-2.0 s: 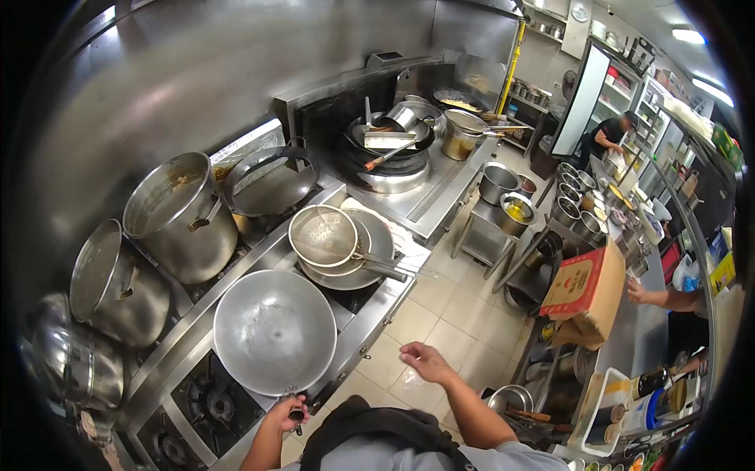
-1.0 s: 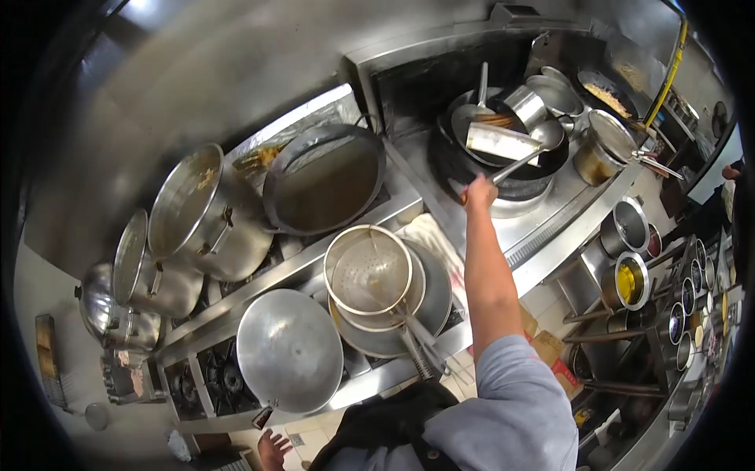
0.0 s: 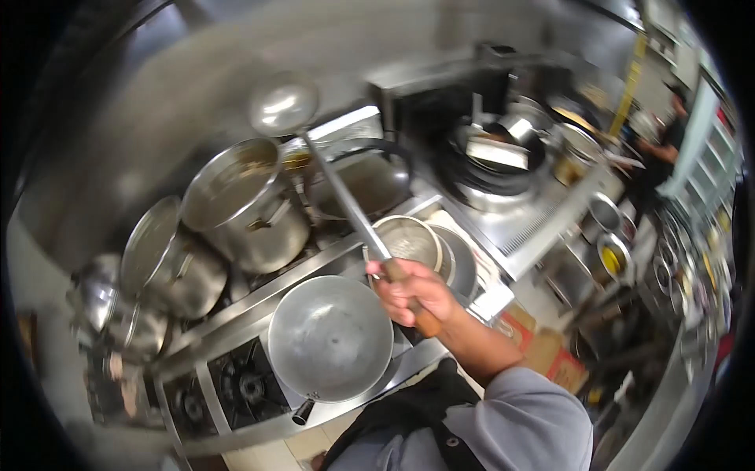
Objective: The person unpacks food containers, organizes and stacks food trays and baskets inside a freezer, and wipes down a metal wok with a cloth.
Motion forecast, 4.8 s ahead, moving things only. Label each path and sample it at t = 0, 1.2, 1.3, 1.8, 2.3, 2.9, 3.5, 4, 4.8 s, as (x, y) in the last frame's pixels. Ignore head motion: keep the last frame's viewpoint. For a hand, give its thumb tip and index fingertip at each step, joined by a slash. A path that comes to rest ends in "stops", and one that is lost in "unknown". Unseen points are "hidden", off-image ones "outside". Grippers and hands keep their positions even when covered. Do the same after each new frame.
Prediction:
long steel ladle with wooden handle: (340, 194) (562, 122) (559, 124) (559, 112) (578, 112) (483, 270) (366, 352) (368, 338) (373, 344)
left hand: (316, 425)/(321, 428) (362, 323)/(351, 324) (362, 327)/(350, 328) (358, 355)/(344, 357) (300, 387)/(285, 385) (327, 351)/(321, 336) (344, 338)/(339, 313) (339, 338)/(342, 317) (340, 334)/(341, 320)
right hand: (400, 287)/(373, 264) (557, 140)/(556, 143) (553, 140)/(554, 143) (564, 116)/(564, 114) (602, 110)/(589, 115) (575, 304)/(528, 303) (402, 406)/(399, 385) (402, 407)/(401, 379) (412, 419)/(413, 382)

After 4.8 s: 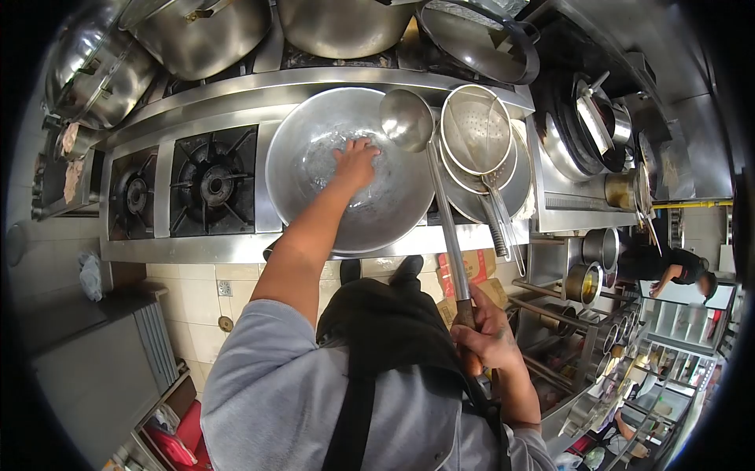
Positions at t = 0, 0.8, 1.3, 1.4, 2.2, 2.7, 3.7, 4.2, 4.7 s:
silver metal wok with tube handle: (350, 171) (350, 171) (350, 171) (350, 171) (350, 171) (350, 171) (346, 177) (338, 178) (336, 178)
long steel ladle with wooden handle: (444, 212) (462, 220) (572, 233) (600, 243) (626, 239) (603, 209) (595, 217) stops
left hand: (366, 168)/(377, 153) (356, 140)/(353, 143) (401, 118)/(401, 125) (451, 123)/(448, 125) (579, 204)/(575, 192) (527, 222)/(524, 209) (296, 245)/(289, 240) (297, 252)/(289, 247) (286, 245)/(281, 241)
right hand: (454, 332)/(464, 284) (474, 340)/(478, 291) (579, 342)/(568, 304) (595, 333)/(588, 302) (600, 271)/(608, 262) (584, 235)/(594, 227) (342, 214)/(353, 189) (340, 179)/(356, 156) unknown

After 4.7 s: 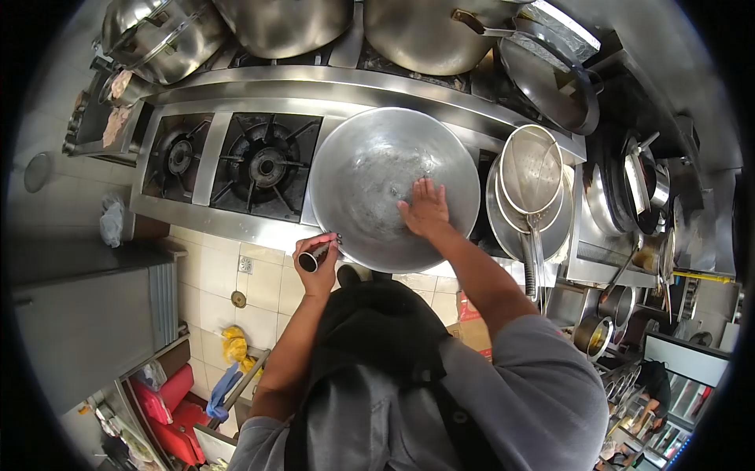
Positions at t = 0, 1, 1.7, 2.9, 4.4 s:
silver metal wok with tube handle: (395, 190) (393, 187) (369, 191) (56, 166) (55, 142)
pink wiping cloth: (114, 126) (114, 126) (114, 126) (114, 126) (101, 137)
left hand: (336, 245)/(332, 240) (336, 250)/(325, 237) (276, 270)/(275, 255) (27, 185)/(26, 190) (45, 153)/(43, 153)

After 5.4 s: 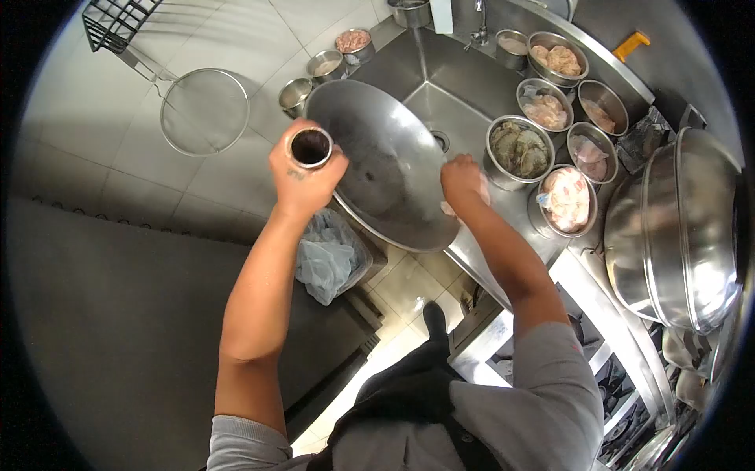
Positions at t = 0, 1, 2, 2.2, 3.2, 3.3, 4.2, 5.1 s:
silver metal wok with tube handle: (380, 165) (427, 285) outside outside outside outside (624, 468) outside
pink wiping cloth: (470, 194) (511, 244) stops
left hand: (337, 149)/(326, 143) (216, 261)/(222, 286) outside outside outside outside outside outside
right hand: (452, 175)/(454, 173) (528, 413)/(544, 408) outside outside outside outside outside unknown

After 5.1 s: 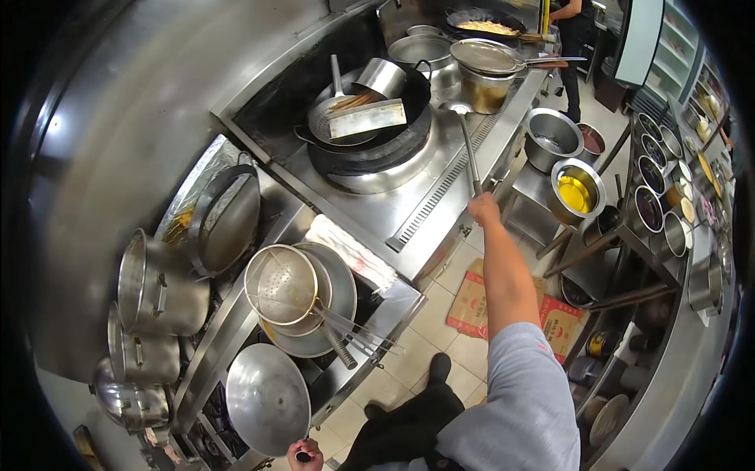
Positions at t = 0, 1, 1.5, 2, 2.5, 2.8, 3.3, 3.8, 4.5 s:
silver metal wok with tube handle: (268, 399) (228, 317) (338, 213) (351, 202) (367, 204) (364, 212) (369, 219) (381, 225) (390, 214)
long steel ladle with wooden handle: (468, 151) (463, 48) (439, 51) (433, 43) (445, 33) (436, 37) (437, 77) (448, 227) (456, 187)
left hand: (299, 443)/(299, 446) (291, 415)/(297, 410) (362, 314)/(368, 318) (372, 294)/(377, 299) (384, 288)/(385, 295) (380, 294)/(381, 301) (387, 286)/(388, 290) (397, 287)/(394, 291) (395, 275)/(394, 281)
right hand: (474, 203)/(480, 200) (469, 109)/(469, 105) (439, 73)/(440, 77) (437, 37)/(440, 37) (458, 16)/(459, 17) (455, 12)/(444, 24) (476, 60)/(455, 76) (498, 273)/(477, 270) (499, 290)/(502, 253)

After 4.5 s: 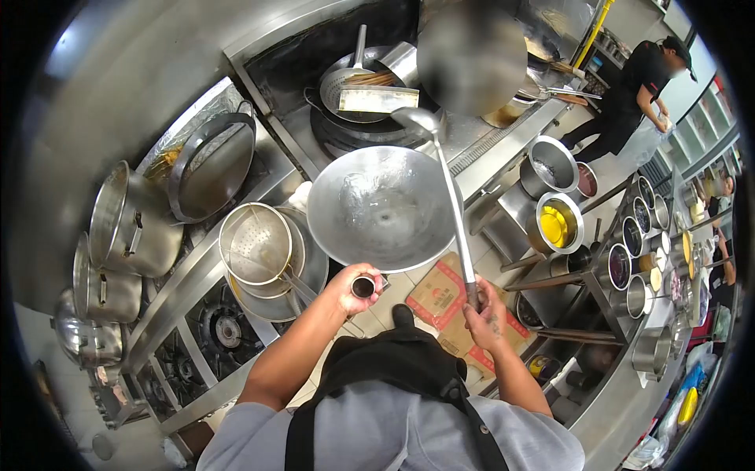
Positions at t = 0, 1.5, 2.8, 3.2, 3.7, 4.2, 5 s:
silver metal wok with tube handle: (385, 210) (406, 194) (433, 213) (315, 333) (189, 400) (162, 398) (172, 402)
long steel ladle with wooden handle: (452, 200) (488, 149) (488, 149) (488, 149) (488, 149) (488, 149) hidden
left hand: (375, 269)/(373, 274) (356, 193)/(361, 207) (385, 167)/(365, 160) (200, 318)/(195, 326) (99, 388)/(98, 386) (93, 397)/(91, 393) (106, 410)/(107, 409)
right hand: (467, 306)/(478, 274) (470, 187)/(481, 171) (367, 220)/(386, 212) (246, 385)/(262, 379) (466, 383)/(466, 378) (442, 391)/(441, 386) (337, 420)/(338, 412)

